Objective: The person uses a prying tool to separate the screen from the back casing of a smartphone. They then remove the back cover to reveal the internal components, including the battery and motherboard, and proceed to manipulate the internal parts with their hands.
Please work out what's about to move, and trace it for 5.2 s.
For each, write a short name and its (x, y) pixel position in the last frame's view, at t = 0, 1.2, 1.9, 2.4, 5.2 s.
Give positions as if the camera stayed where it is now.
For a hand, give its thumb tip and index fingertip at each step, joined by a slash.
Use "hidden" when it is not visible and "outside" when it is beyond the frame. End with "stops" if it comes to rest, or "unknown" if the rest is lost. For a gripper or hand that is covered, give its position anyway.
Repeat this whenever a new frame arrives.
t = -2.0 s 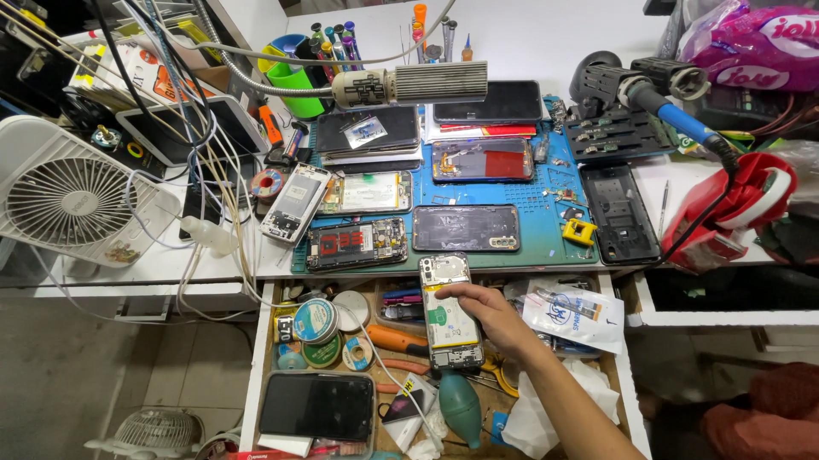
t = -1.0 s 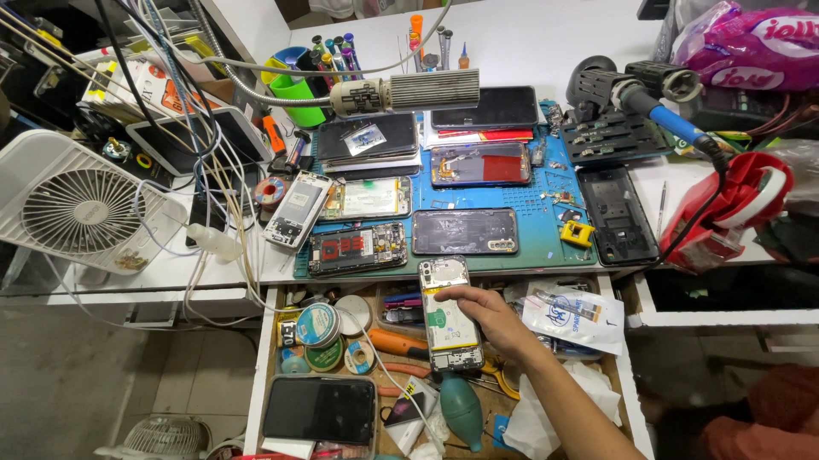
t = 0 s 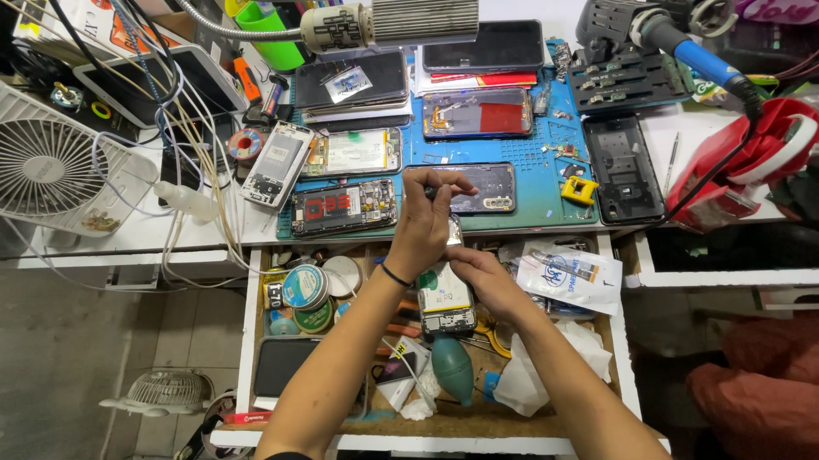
dark precision screwdriver: (431, 193) hidden hidden hidden (453, 270)
left hand: (443, 184)/(442, 190) (465, 204)/(454, 195) (462, 219)/(473, 203) (459, 210)/(462, 190) outside
right hand: (453, 262)/(429, 254) (452, 266)/(434, 257) (454, 264)/(431, 253) (453, 268)/(427, 261) (437, 279)/(429, 295)

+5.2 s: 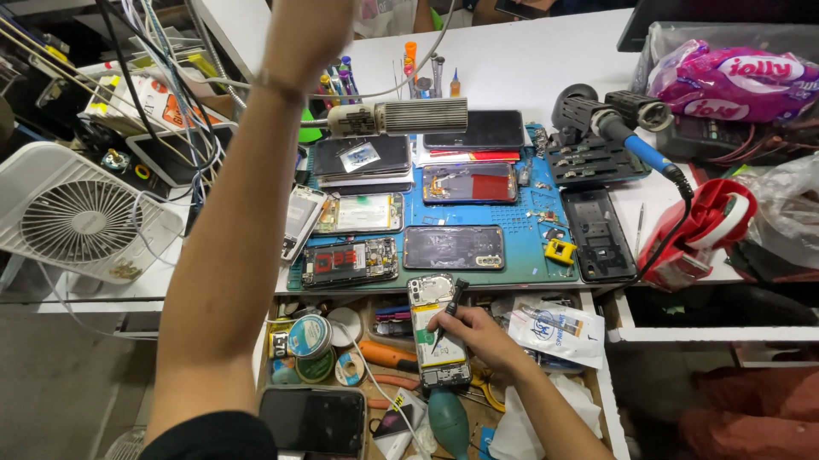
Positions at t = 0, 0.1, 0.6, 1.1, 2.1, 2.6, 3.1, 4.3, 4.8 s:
dark precision screwdriver: (449, 310) (447, 310) (463, 304) (381, 266) (363, 306) (351, 301) (328, 291) (378, 283) (377, 282)
left hand: (393, 15)/(379, 22) (422, 162)/(412, 169) (473, 313)/(460, 303) (384, 257)/(394, 264) (376, 287)/(363, 280) (378, 291)/(319, 279) (335, 285)/(293, 282) (387, 286)/(370, 269) (386, 285)/(371, 271)
right hand: (435, 318)/(427, 334) (432, 315)/(426, 333) (440, 319)/(448, 333) (437, 313)/(429, 331) (439, 308)/(425, 304) (437, 300)/(422, 300) (438, 304)/(424, 302) (435, 306)/(421, 307) (435, 310)/(420, 310)

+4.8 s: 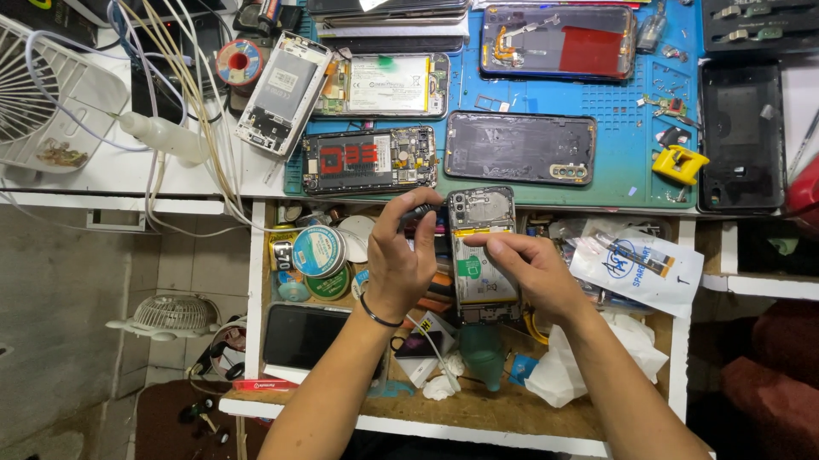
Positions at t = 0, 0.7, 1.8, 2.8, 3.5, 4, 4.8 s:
dark precision screwdriver: (421, 212) hidden (519, 213) (498, 222) (496, 220) (507, 224) (503, 213)
white charging cable: outside outside outside outside outside (599, 49) outside
left hand: (433, 214)/(415, 197) (455, 188)/(480, 167) (530, 235)/(536, 182) (628, 124)/(718, 70) (436, 135)/(455, 122) (648, 118)/(659, 108) outside/(771, 2)
right hand: (491, 245)/(468, 239) (493, 236)/(470, 227) (483, 256)/(471, 246) (481, 256)/(467, 256) (479, 253)/(464, 247) (480, 247)/(470, 245) (470, 246)/(461, 241)

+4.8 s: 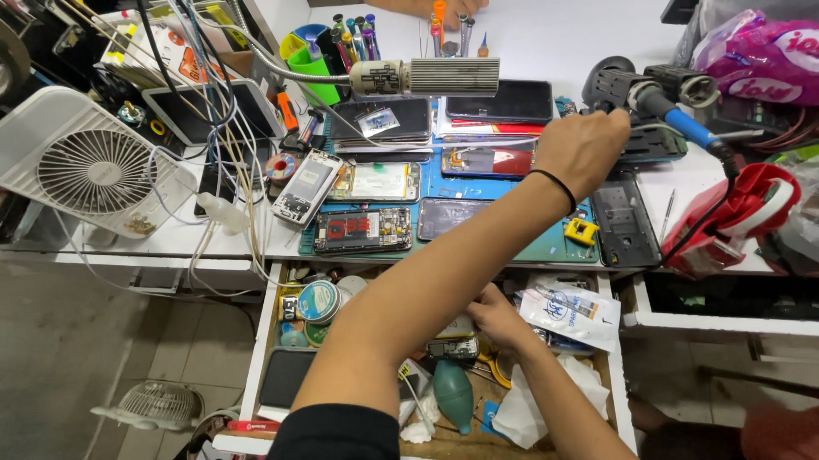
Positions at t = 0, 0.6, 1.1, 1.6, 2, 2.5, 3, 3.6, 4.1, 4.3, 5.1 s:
white charging cable: (640, 126) hidden hidden hidden (234, 339) (236, 343) (142, 325) (250, 324) hidden hidden hidden
left hand: (597, 137)/(605, 140) (453, 19)/(470, 8) unknown

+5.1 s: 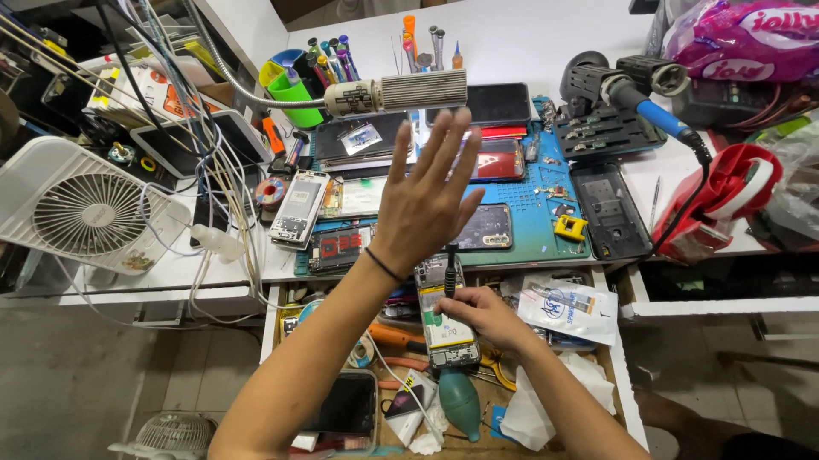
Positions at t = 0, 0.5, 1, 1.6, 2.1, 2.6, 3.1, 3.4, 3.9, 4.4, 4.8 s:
dark precision screwdriver: (449, 277) (452, 279) (455, 278) (455, 277) (452, 277) (455, 276) (454, 277) (455, 275) (451, 258) (452, 272) (453, 282)
gooseneck lamp with ribbed metal head: (397, 93) (397, 93) (408, 81) (419, 67) (418, 71) (422, 64) (419, 74) (409, 78) stops
blue-handled soldering iron: (648, 111) (648, 111) (648, 111) (648, 111) (648, 111) (648, 111) (648, 111) (648, 111) (646, 117) (633, 76) (550, 42)
left hand: (489, 187)/(482, 138) (357, 127)/(371, 94) unknown

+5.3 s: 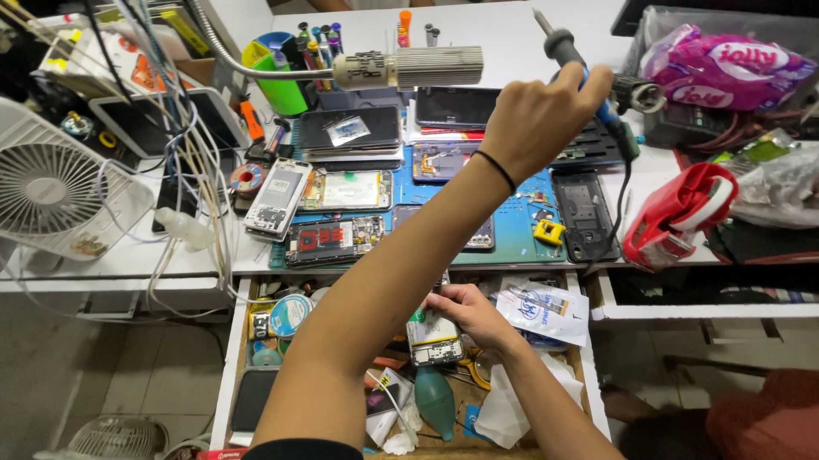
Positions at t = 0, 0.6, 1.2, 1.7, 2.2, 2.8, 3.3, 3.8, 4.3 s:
dark precision screwdriver: (437, 268) (435, 251) (432, 273) (433, 272) (434, 272) (304, 266) (314, 288) (397, 261) (415, 255)
blue-handled soldering iron: (591, 92) (624, 175) (635, 127) (621, 137) (621, 137) hidden hidden hidden hidden
left hand: (571, 84)/(587, 88) (602, 176)/(627, 174) (608, 141)/(631, 128) (530, 176)/(576, 131) (446, 281)/(428, 283) (309, 263)/(289, 246) (315, 291)/(276, 283) (407, 267)/(396, 248) (422, 259)/(421, 238)
right hand: (425, 299)/(422, 310) (427, 293)/(422, 296) (425, 299)/(417, 300) (424, 308)/(415, 309) (423, 309)/(418, 314) (416, 311)/(404, 320) (423, 329)/(411, 331) (419, 302)/(405, 303) (423, 300)/(410, 301)

